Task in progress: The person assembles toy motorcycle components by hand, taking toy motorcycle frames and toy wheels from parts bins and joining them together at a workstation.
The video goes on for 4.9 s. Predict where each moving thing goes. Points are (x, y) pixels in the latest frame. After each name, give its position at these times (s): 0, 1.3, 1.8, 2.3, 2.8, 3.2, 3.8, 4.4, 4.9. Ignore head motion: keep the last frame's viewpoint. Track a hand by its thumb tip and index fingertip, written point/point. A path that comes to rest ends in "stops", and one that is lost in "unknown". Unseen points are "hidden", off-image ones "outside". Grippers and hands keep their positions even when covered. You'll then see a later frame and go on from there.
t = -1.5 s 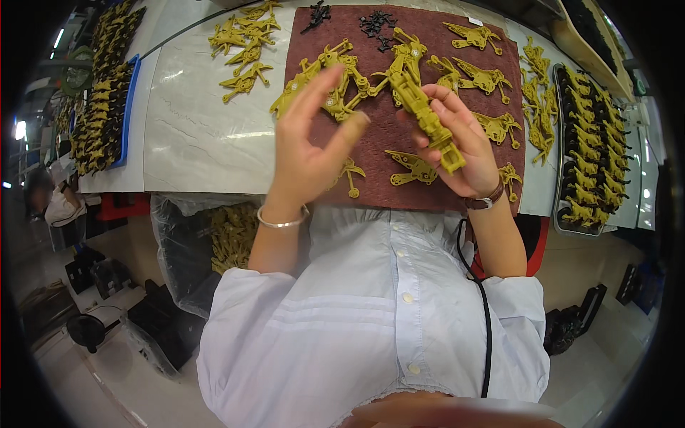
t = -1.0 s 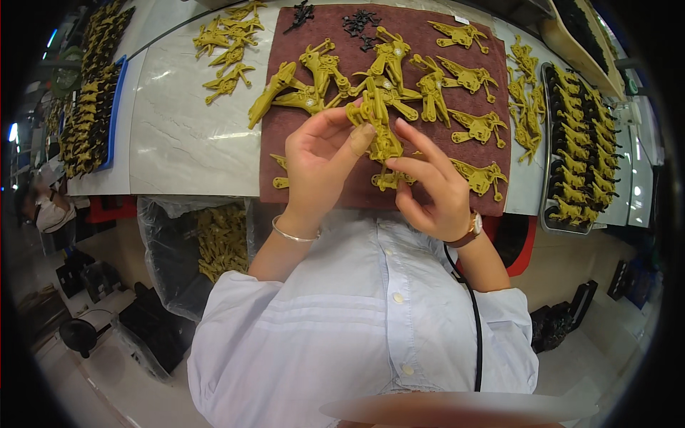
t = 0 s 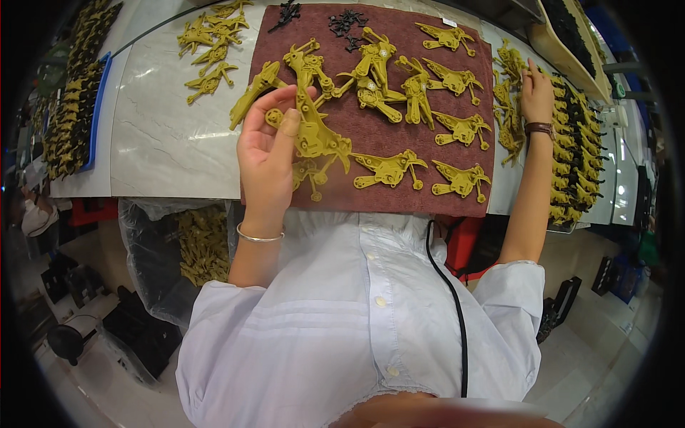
yellow motorcycle frame half: (311, 137) (287, 122) stops
yellow motorcycle frame half: (255, 91) (281, 67) (298, 122) (328, 163) (253, 73) (256, 68) (242, 48) (291, 57) (291, 57)
yellow motorcycle frame half: (258, 88) (281, 62) (300, 117) (367, 132) (508, 60) hidden hidden hidden hidden
yellow motorcycle frame half: (305, 67) (305, 67) (305, 67) (305, 67) (305, 67) (305, 67) (291, 56) (365, 62) (345, 153)
yellow motorcycle frame half: (310, 64) (310, 64) (310, 64) (310, 64) (310, 64) (310, 64) (296, 52) (371, 57) (354, 153)
left hand: (292, 111)/(292, 88) (258, 109)/(239, 88) (310, 138)/(288, 91) (299, 138)/(319, 106) (231, 78)/(226, 57) (236, 74)/(228, 55) (223, 61)/(216, 40) (263, 60)/(247, 29) (344, 125)/(353, 103)
right hand: (527, 73)/(530, 58) (326, 49)/(315, 48) (364, 170)/(343, 146) (388, 164)/(395, 155) (513, 83)/(520, 76) (321, 101)/(314, 63) (299, 73)/(311, 44) (395, 73)/(405, 44) (381, 183)/(363, 165)

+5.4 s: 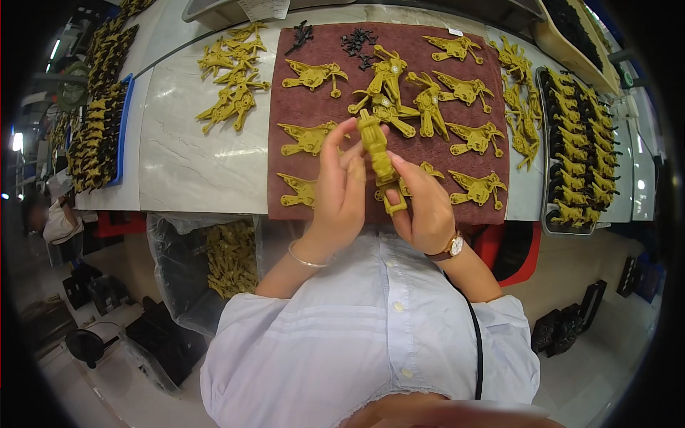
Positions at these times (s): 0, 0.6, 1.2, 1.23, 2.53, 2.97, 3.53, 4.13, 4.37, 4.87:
yellow motorcycle frame half: (375, 150) (366, 177) (281, 136) (278, 133) (250, 182) (215, 271) (208, 262) (373, 110) (408, 111) (394, 128)
yellow motorcycle frame half: (382, 148) (397, 167) (520, 81) (520, 81) hidden hidden hidden hidden hidden hidden
yellow motorcycle frame assembly: (385, 75) (385, 75) (385, 75) (385, 75) (250, 161) (220, 270) hidden hidden hidden hidden
yellow motorcycle frame assembly: (429, 106) (429, 106) (429, 106) (429, 106) (273, 182) (228, 278) hidden hidden hidden hidden
yellow motorcycle frame half: (391, 111) (391, 111) (391, 111) (391, 111) (391, 111) (373, 107) (412, 104) (495, 145) (514, 161) (516, 141)
yellow motorcycle frame half: (393, 108) (393, 108) (393, 108) (393, 108) (393, 108) (375, 103) (412, 99) (497, 139) (516, 156) (520, 136)
left hand: (360, 157)/(359, 127) (340, 164)/(366, 142) (298, 132)/(292, 115) (303, 124)/(297, 109) (251, 185)/(275, 146) (204, 269)/(213, 263) (192, 264)/(204, 254) (375, 94)/(380, 75) (407, 102)/(409, 92) (377, 140)/(399, 111)
right hand: (385, 194)/(388, 165) (406, 203)/(410, 175) (520, 98)/(522, 72) (507, 98)/(510, 71) (298, 233)/(283, 180) (369, 136)/(370, 100) (397, 112)/(407, 67) (517, 138)/(515, 134) (541, 160)/(542, 156) (521, 167)/(534, 149)

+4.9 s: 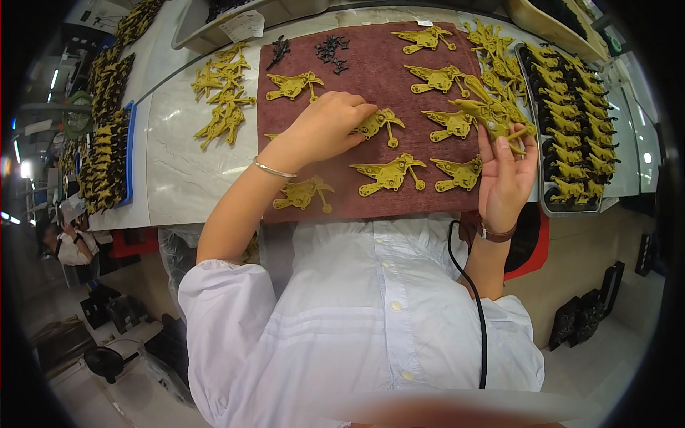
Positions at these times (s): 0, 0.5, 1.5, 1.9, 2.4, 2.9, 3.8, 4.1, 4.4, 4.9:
yellow motorcycle frame half: (495, 118) (409, 132) (377, 70) (367, 82) (358, 81) (340, 77) stops
yellow motorcycle frame half: (498, 112) (416, 130) (506, 57) hidden hidden hidden hidden hidden hidden hidden
small black plastic fork: hidden hidden hidden hidden hidden hidden hidden (265, 34) (270, 47) (286, 71)
left hand: (358, 137)/(376, 107) (400, 135)/(400, 99) (365, 73)/(361, 55) (334, 70)/(325, 57) (338, 65)/(326, 43) (283, 65)/(277, 56) (288, 44)/(281, 43) (274, 40)/(259, 33) (253, 55)/(251, 48) (284, 73)/(279, 63)
right hand: (502, 143)/(515, 124) (417, 174)/(423, 156) (509, 57)/(516, 52) (398, 75)/(398, 49) (382, 92)/(375, 70) (343, 62)/(337, 41) (287, 53)/(296, 45) (284, 55)/(292, 42) (284, 37)/(284, 33) (295, 75)/(298, 71)

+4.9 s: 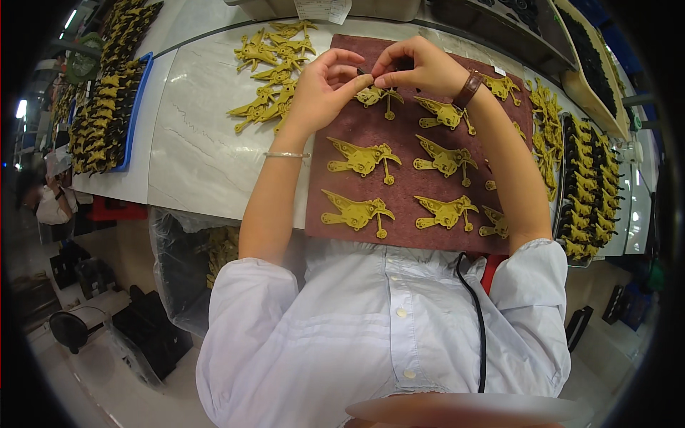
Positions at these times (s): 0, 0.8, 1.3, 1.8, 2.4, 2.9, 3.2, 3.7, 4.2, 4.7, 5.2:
small black plastic fork: (367, 75) (373, 82) (378, 84) stops
small black plastic fork: hidden hidden hidden hidden (397, 89) (371, 142) (378, 140) (379, 138) (374, 130) stops
small black plastic fork: hidden hidden hidden hidden hidden hidden hidden hidden (435, 143) (383, 175) (373, 196)
left hand: (368, 78)/(362, 63) (348, 106)/(358, 85) (351, 106)/(374, 86) (349, 105)/(378, 88) (387, 111)/(382, 90) (352, 174)/(363, 151) (351, 172)/(377, 146) (351, 169)/(385, 152) (348, 165)/(369, 129) (380, 188)/(378, 172) (347, 224)/(360, 197)
right hand: (378, 84)/(377, 79) (388, 80)/(383, 75) (388, 81)/(381, 79) (389, 66)/(384, 62) (399, 93)/(390, 87) (382, 140)/(381, 132) (382, 142)/(382, 134) (403, 124)/(391, 110) (438, 125)/(415, 117) (390, 178)/(384, 168) (388, 196)/(388, 190)

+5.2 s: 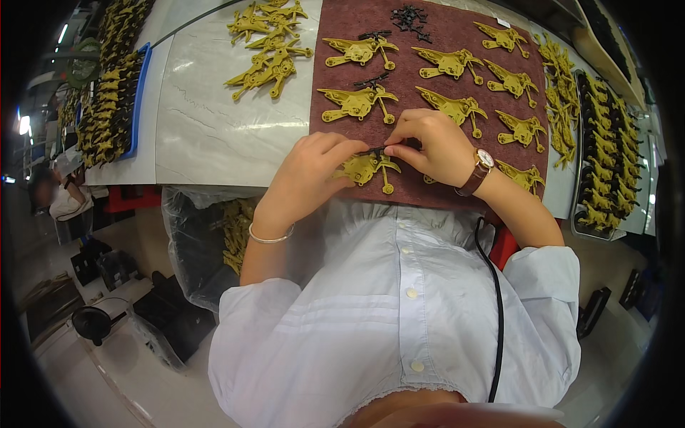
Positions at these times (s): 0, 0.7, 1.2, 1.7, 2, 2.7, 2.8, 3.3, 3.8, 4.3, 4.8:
small black plastic fork: (376, 151) (379, 145) (372, 141) (366, 137) stops
small black plastic fork: hidden (433, 119) (492, 141) (461, 151) (455, 156) (459, 155) (468, 151) (461, 150) stops
left hand: (350, 182)/(361, 151) (345, 181)/(381, 155) (387, 174)/(401, 135) (436, 189)/(451, 164) (430, 188)/(460, 164) (437, 185)/(468, 162) (432, 183)/(458, 151) (303, 57)/(297, 38) (280, 60)/(272, 42) (288, 60)/(282, 43) (284, 57)/(278, 46)
right hand: (392, 151)/(393, 144) (428, 132)/(406, 112) (500, 138)/(495, 128) (483, 155)/(481, 147) (475, 159)/(476, 150) (491, 93)/(484, 80) (483, 47)/(475, 39) outside outside outside outside

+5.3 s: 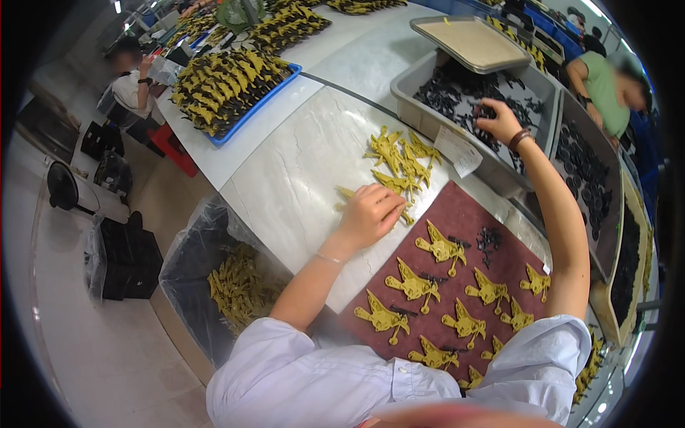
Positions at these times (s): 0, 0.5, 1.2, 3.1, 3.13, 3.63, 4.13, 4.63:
handful of black plastic forks: (485, 112) (464, 197) (456, 205) (461, 214) stops
left hand: (398, 212)/(401, 204) (395, 208)/(397, 201) (410, 218)/(414, 208) (441, 211)/(435, 203) (441, 209)/(435, 202) (474, 285)/(483, 268) (469, 289)/(492, 276) (466, 287)/(496, 279)
right hand: (475, 123)/(476, 112) (453, 206)/(450, 188) (441, 214)/(443, 183) (514, 249)/(512, 247) (514, 257)/(513, 253) (506, 273)/(508, 270) (500, 273)/(503, 267) (515, 292)/(521, 269)

